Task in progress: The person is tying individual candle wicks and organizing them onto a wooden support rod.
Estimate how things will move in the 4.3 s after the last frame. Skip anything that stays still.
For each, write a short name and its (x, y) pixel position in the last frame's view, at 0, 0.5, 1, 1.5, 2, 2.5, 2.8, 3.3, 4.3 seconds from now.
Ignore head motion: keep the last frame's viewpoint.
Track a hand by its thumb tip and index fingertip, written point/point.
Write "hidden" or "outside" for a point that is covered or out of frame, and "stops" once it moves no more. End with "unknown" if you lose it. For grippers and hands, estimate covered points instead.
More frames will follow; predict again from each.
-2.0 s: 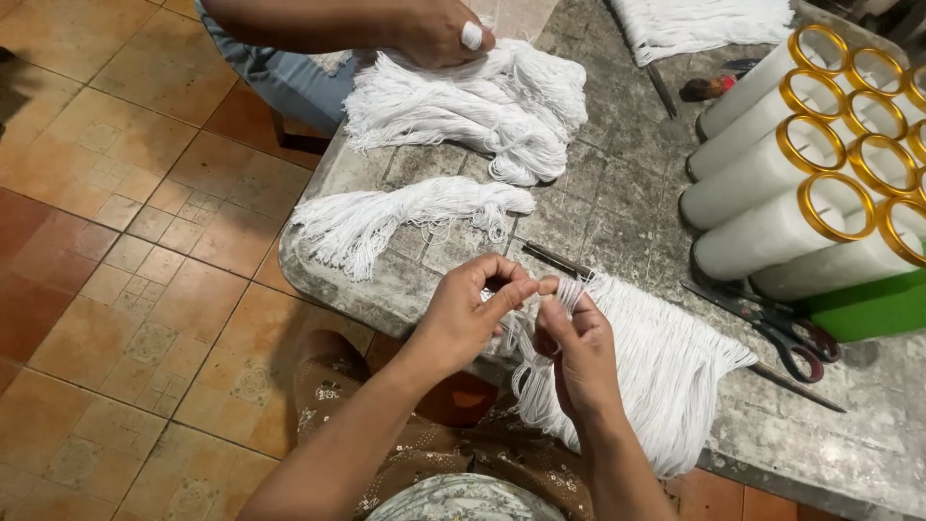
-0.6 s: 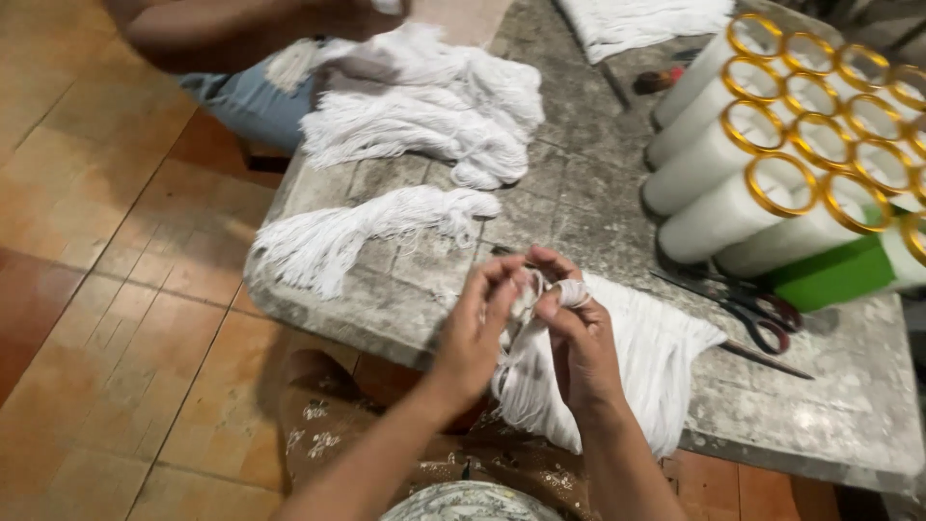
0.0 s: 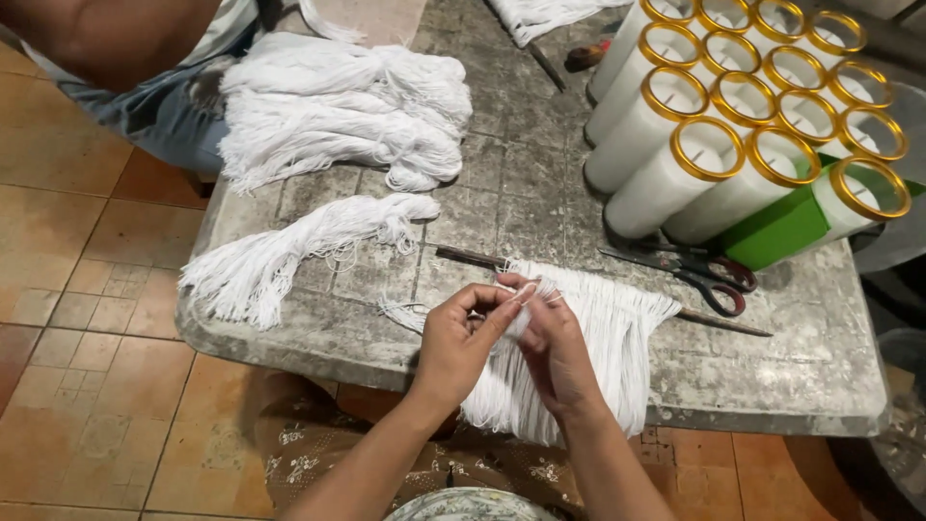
wooden rod strung with white wicks: (593, 330) (593, 330) (593, 330) (567, 323) (409, 345) (402, 347) (419, 350) (486, 346) (591, 421)
small bunch of tied white wicks: (532, 294) (549, 316) (628, 373) (834, 503) (683, 329) (669, 320) (667, 325) hidden hidden
left hand: (517, 306)/(517, 301) (535, 320)/(537, 309) (562, 344)/(558, 358) (507, 279)/(520, 259) (285, 336)/(291, 318) (281, 336)/(284, 320) (300, 331)/(305, 314) (388, 333)/(382, 309) (515, 414)/(546, 388)
right hand: (545, 300)/(515, 290) (574, 305)/(563, 304) (640, 411)/(621, 404) (848, 520)/outside (726, 323)/(696, 331) (716, 315)/(688, 325) (733, 314)/(661, 314) (674, 308)/(648, 294) (659, 446)/(608, 362)

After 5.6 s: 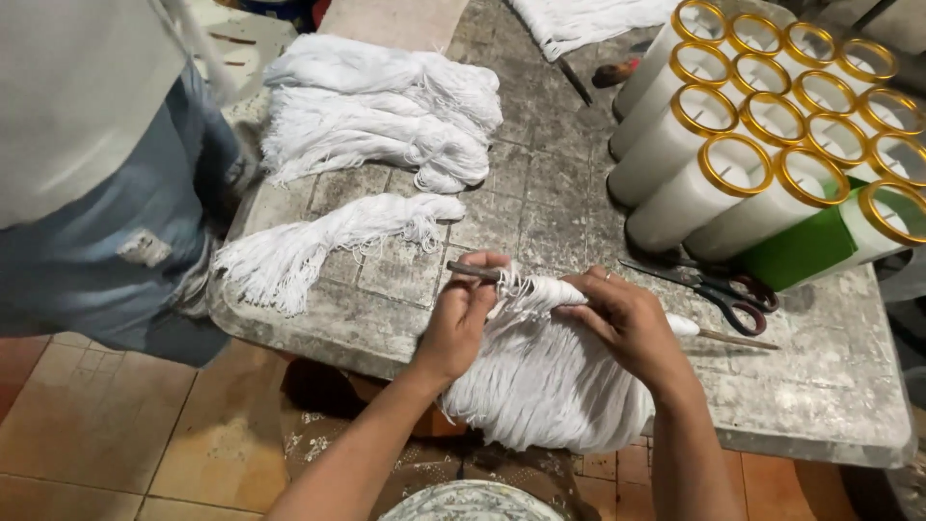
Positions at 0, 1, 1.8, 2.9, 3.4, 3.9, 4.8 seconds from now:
wooden rod strung with white wicks: (564, 336) (584, 338) (548, 335) (607, 381) (608, 329) (602, 326) (597, 331)
slim bundle of loose white wicks: (333, 234) (333, 234) (333, 234) (333, 234) (333, 234) (329, 260) (326, 266)
left hand: (490, 288)/(506, 275) (509, 307)/(514, 314) (437, 256)/(467, 263) (560, 311)/(525, 359) (541, 389)/(552, 347) (411, 283)/(411, 257) (400, 298)/(398, 279)
right hand: (561, 311)/(553, 282) (576, 300)/(573, 274) (564, 325)/(570, 277) (707, 340)/(742, 372) (667, 273)/(682, 300) (668, 270)/(676, 289) (431, 291)/(439, 290)

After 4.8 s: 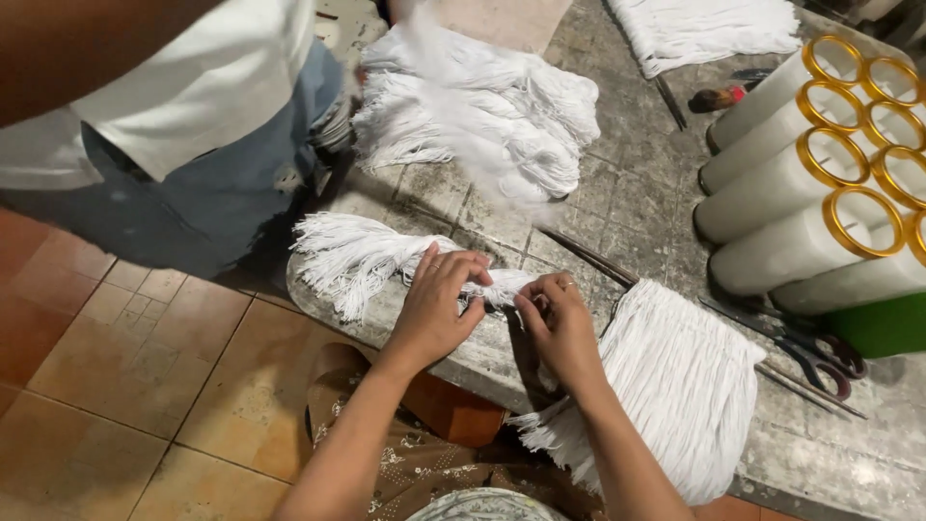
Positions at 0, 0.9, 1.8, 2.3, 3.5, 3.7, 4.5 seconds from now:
single white wick string: hidden hidden (544, 329) (529, 334) (537, 348) (535, 343) (569, 350)
left hand: (483, 306)/(486, 287) (498, 265)/(504, 250) (469, 321)/(480, 309) (505, 364)/(504, 348) (518, 361)/(520, 343) (518, 354)/(520, 341) (547, 380)/(548, 377)
right hand: (515, 304)/(522, 303) (684, 485)/(682, 468) (616, 336)/(631, 317) (548, 345)/(558, 341) (579, 337)/(565, 320) (577, 336)/(569, 322) (583, 334)/(582, 316)

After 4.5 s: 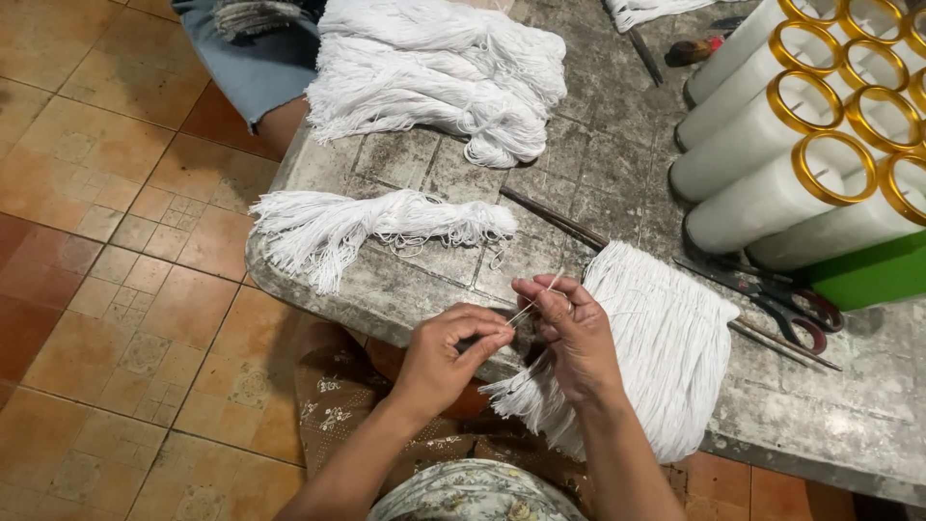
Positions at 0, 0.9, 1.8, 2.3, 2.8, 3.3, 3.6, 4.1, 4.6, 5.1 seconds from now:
single white wick string: (527, 308) (514, 312) (604, 270) (552, 264) (497, 279) (525, 305) (512, 327) (533, 318) stops
left hand: (504, 339)/(506, 337) (512, 335)/(484, 247) (474, 319)/(489, 270) (424, 276)/(427, 261) (450, 266)/(446, 264) (520, 329)/(514, 333) (525, 312)/(531, 303) (555, 340)/(533, 315) (544, 319)/(540, 311) (535, 316)/(531, 317)
right hand: (541, 292)/(542, 274) (519, 315)/(503, 303) (670, 247)/(652, 253) (690, 255)/(685, 245) (523, 327)/(525, 284) (509, 299)/(517, 284) (537, 325)/(546, 305) (536, 310)/(549, 305) (542, 314)/(538, 316) (544, 300)/(541, 314)

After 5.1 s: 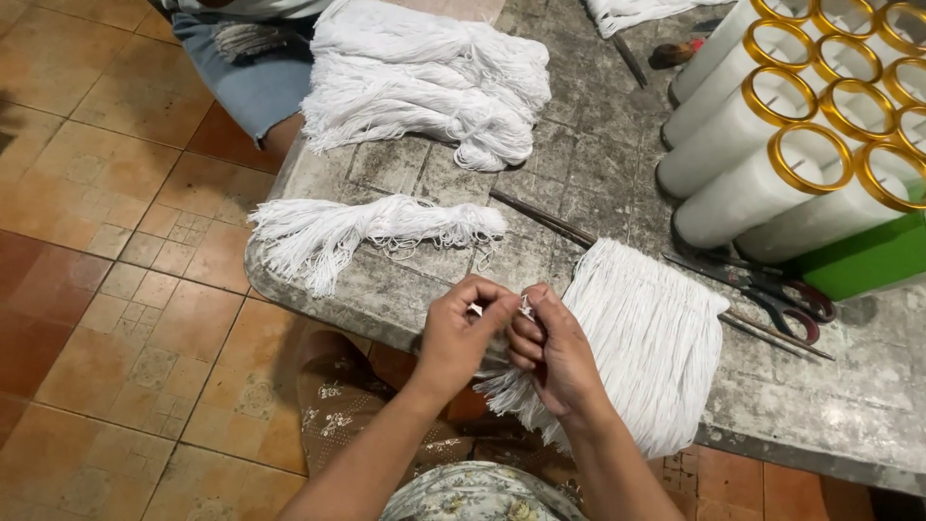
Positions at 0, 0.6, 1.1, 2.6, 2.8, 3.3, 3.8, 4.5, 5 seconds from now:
single white wick string: (522, 307) (502, 301) (504, 302) (480, 348) (471, 347) hidden hidden hidden hidden
single white wick string: hidden hidden hidden hidden (467, 259) (522, 273) (586, 289) (559, 291) (525, 288)
left hand: (523, 307)/(520, 309) (491, 284)/(494, 295) (480, 275)/(484, 284) (454, 248)/(463, 239) (448, 243)/(461, 226) (474, 233)/(482, 265) (486, 288)/(509, 286) (471, 322)/(467, 310) (417, 293)/(409, 295)
right hand: (534, 293)/(531, 307) (536, 303)/(516, 307) (529, 308)/(522, 317) (479, 267)/(491, 261) (487, 286)/(495, 284) (557, 368)/(567, 361) (669, 247)/(671, 244) (681, 254)/(685, 264) (655, 248)/(659, 256)

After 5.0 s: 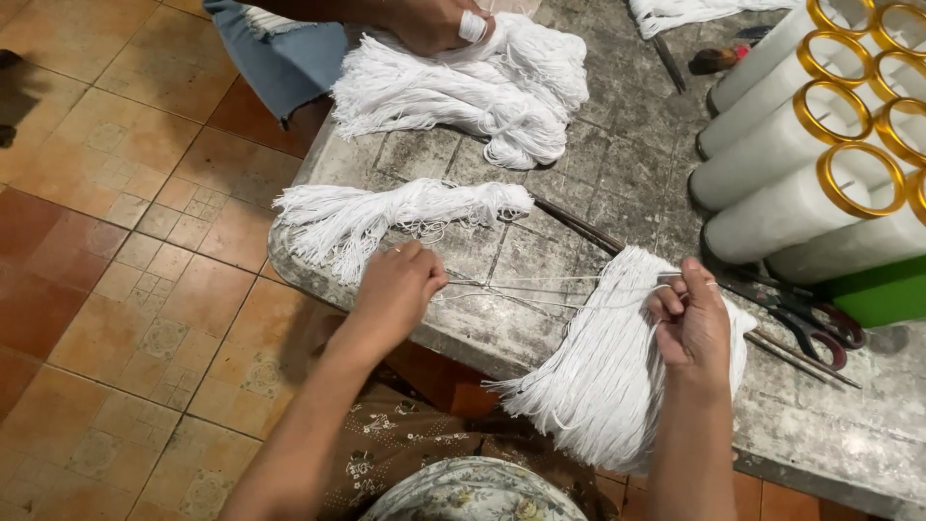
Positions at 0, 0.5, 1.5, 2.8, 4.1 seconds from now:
single white wick string: (550, 289) (523, 294) (544, 309) (518, 278) (566, 305)
left hand: (441, 287)/(432, 288) (415, 299)/(407, 299) (524, 312)/(523, 308) (505, 288)/(506, 282) (577, 334)/(561, 312)
right hand: (688, 258)/(691, 267) (666, 264)/(668, 264) (529, 323)/(523, 314) (515, 286)/(523, 276) (566, 307)/(568, 299)

